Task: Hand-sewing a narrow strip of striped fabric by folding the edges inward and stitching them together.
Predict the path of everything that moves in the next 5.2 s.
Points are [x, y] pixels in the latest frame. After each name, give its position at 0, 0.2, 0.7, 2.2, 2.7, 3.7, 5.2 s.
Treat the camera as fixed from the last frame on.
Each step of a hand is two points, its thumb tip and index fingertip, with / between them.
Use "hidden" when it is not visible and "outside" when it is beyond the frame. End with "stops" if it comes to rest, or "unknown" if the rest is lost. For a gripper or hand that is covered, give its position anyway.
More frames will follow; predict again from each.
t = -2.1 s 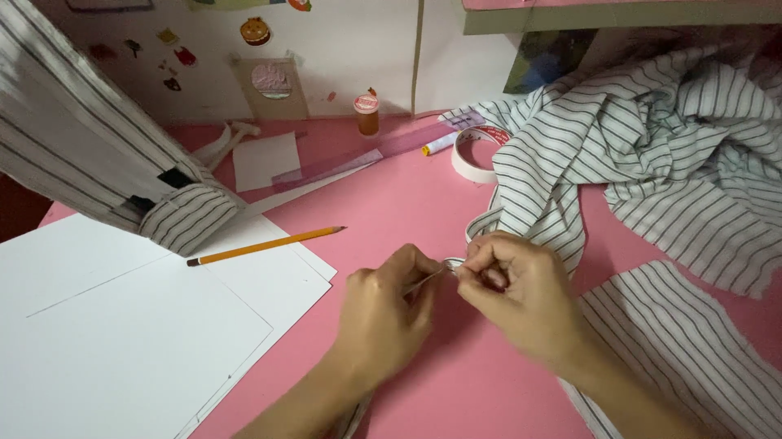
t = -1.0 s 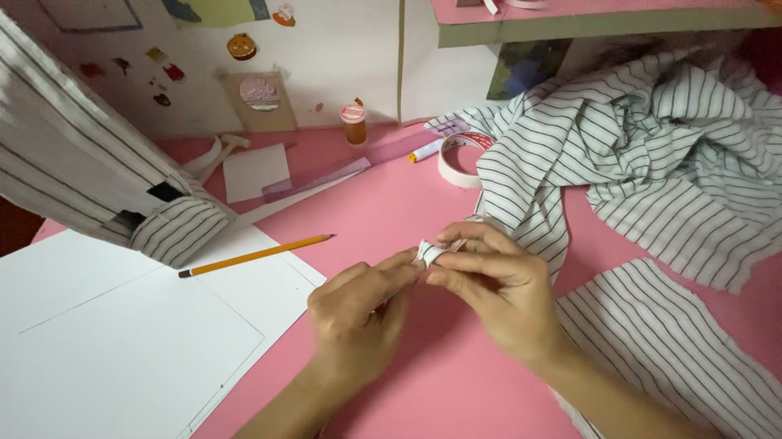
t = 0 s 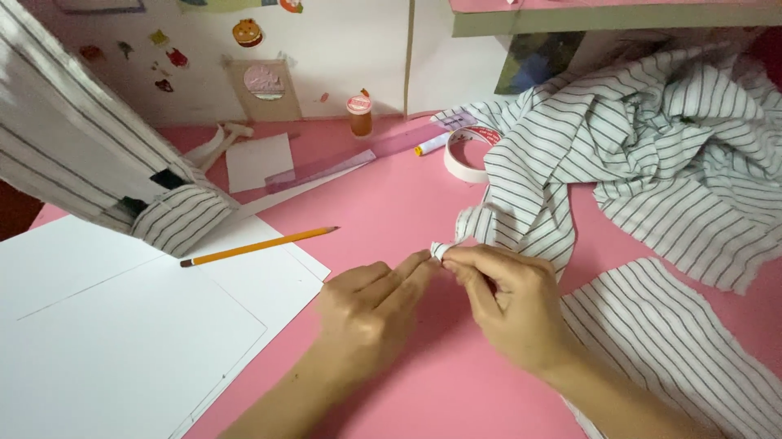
narrow striped fabric strip: [437, 251] [439, 249] [399, 246] [460, 300] [462, 307] [441, 221] [449, 256]
left hand: [393, 280]/[434, 265] [391, 280]/[435, 268] [424, 242]/[436, 235] [443, 276]/[442, 276] [441, 284]/[442, 275] [405, 238]/[411, 250] [412, 265]/[429, 271]
right hand: [459, 262]/[444, 255] [451, 268]/[441, 264] [453, 254]/[435, 249] [469, 277]/[459, 260] [454, 265]/[447, 273] [460, 245]/[463, 222] [497, 230]/[499, 248]

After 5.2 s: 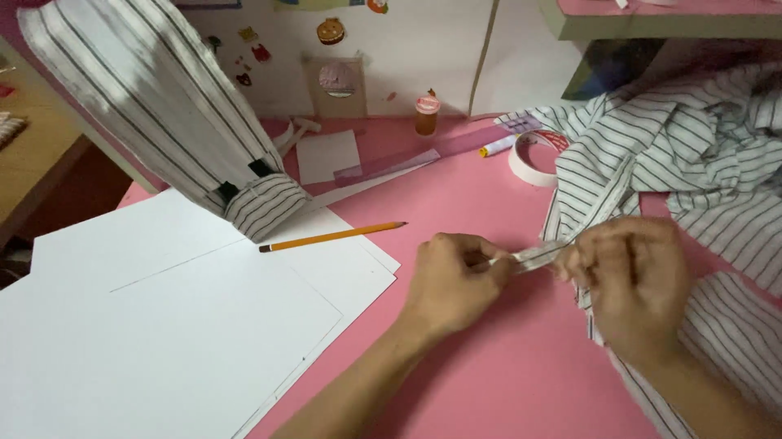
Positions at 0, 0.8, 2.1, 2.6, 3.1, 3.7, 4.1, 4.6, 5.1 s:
narrow striped fabric strip: [538, 256] [522, 225] [531, 260] [517, 271] [596, 232] [539, 251] [541, 264] [575, 304] [565, 319]
sewing needle with thread: hidden hidden hidden [521, 270] hidden hidden hidden [644, 190] hidden
left hand: [497, 263]/[511, 270] [476, 242]/[486, 236] [502, 275]/[506, 268] [494, 276]/[503, 268] [490, 275]/[511, 281] [494, 257]/[520, 250] [514, 277]/[533, 272] [532, 302]/[531, 313] [513, 279]/[544, 291]
right hand: [595, 233]/[596, 250] [573, 240]/[558, 217] [540, 278]/[522, 247] [534, 275]/[524, 277] [524, 268]/[522, 256] [543, 250]/[544, 237] [540, 246]/[527, 258] [666, 172]/[658, 183] [578, 233]/[569, 235]

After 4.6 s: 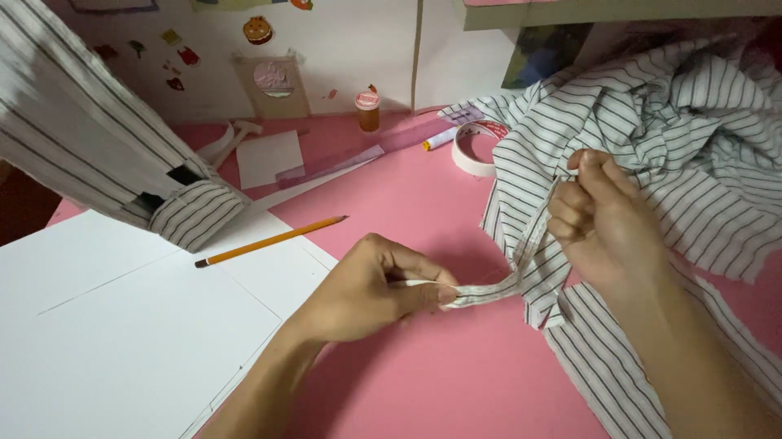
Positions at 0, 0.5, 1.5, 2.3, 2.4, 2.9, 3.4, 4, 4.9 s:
narrow striped fabric strip: [495, 291] [485, 307] [438, 339] [428, 275] [440, 269] [437, 265] [458, 248] [463, 249] [452, 237]
sewing needle with thread: [567, 174] hidden hidden hidden hidden hidden [462, 249] hidden hidden
left hand: [455, 292]/[455, 304] [438, 272]/[462, 282] [448, 260]/[439, 200] [457, 274]/[461, 277] [454, 273]/[461, 275] [453, 269]/[452, 273] [441, 268]/[464, 252] [423, 279]/[470, 254] [428, 258]/[449, 247]
right hand: [586, 156]/[578, 167] [504, 221]/[496, 223] [512, 220]/[501, 186] [485, 272]/[501, 276] [486, 271]/[501, 278] [482, 272]/[495, 278] [467, 259]/[477, 270] [475, 251]/[479, 261] [465, 253]/[469, 263]

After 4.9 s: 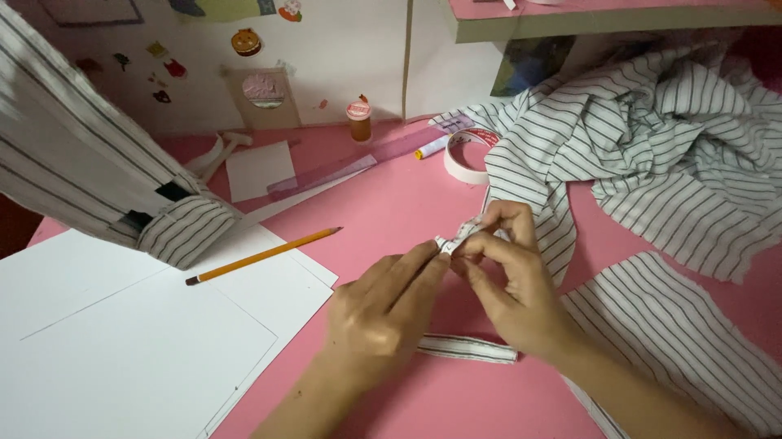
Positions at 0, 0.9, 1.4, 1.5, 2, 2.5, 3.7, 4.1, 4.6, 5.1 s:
narrow striped fabric strip: [445, 246] [533, 272] [446, 218] [455, 219] [468, 258] [445, 215] [442, 236] [441, 247] [450, 243] [452, 237]
sewing needle with thread: hidden hidden hidden [446, 248] hidden hidden [448, 262] [449, 288] stops
left hand: [422, 269]/[443, 257] [448, 278]/[441, 283] [426, 255]/[433, 247] [444, 258]/[451, 250] [435, 275]/[435, 286] [408, 249]/[411, 249] [436, 272]/[444, 261] [433, 295]/[453, 297] [431, 286]/[447, 285] [415, 295]/[459, 281]
right hand: [458, 261]/[463, 271] [500, 221]/[475, 231] [455, 262]/[455, 234] [448, 256]/[448, 242] [560, 206]/[555, 212] [526, 208]/[517, 204] [464, 265]/[445, 266] [465, 302]/[436, 284] [454, 289]/[455, 293] [456, 287]/[453, 282]

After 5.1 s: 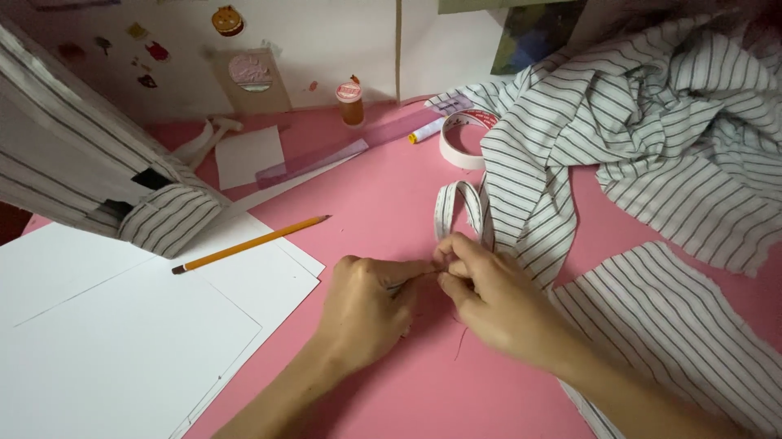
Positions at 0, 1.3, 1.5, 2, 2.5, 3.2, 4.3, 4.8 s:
narrow striped fabric strip: [442, 226] [444, 229] [441, 236] [438, 250] [432, 248] [442, 230] [442, 208] [454, 213]
sewing needle with thread: [437, 273] [444, 237] [443, 241] [440, 252] [435, 250] hidden [452, 208] hidden
left hand: [401, 286]/[448, 272] [425, 260]/[423, 247] [432, 255]/[432, 253] [422, 258]/[423, 254] [421, 261]/[421, 251] [415, 279]/[448, 258] [400, 246]/[428, 236] [435, 269]/[453, 261]
right hand: [447, 277]/[443, 272] [457, 242]/[444, 236] [481, 236]/[448, 227] [456, 255]/[451, 266] [455, 253]/[440, 258] [448, 250]/[456, 268] [472, 212]/[458, 204] [447, 260]/[455, 267]

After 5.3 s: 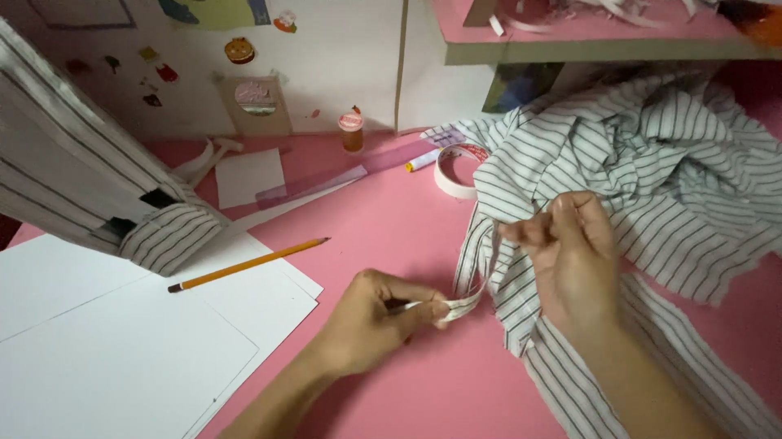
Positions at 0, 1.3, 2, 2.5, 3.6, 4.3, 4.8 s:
narrow striped fabric strip: [477, 296] [455, 299] [450, 295] [447, 293] [440, 331] [455, 325] [460, 327]
sewing needle with thread: hidden [442, 282] [446, 287] [443, 287] [433, 312] hidden hidden
left hand: [449, 305]/[444, 330] [409, 287]/[429, 290] [420, 290]/[427, 289] [420, 289]/[427, 288] [405, 315]/[426, 318] [435, 318]/[442, 323] [436, 318]/[441, 312]
right hand: [558, 203]/[549, 218] [456, 282]/[448, 278] [467, 286]/[453, 287] [469, 288]/[450, 282] [446, 296]/[436, 311] [451, 303]/[435, 291] [444, 299]/[444, 312]

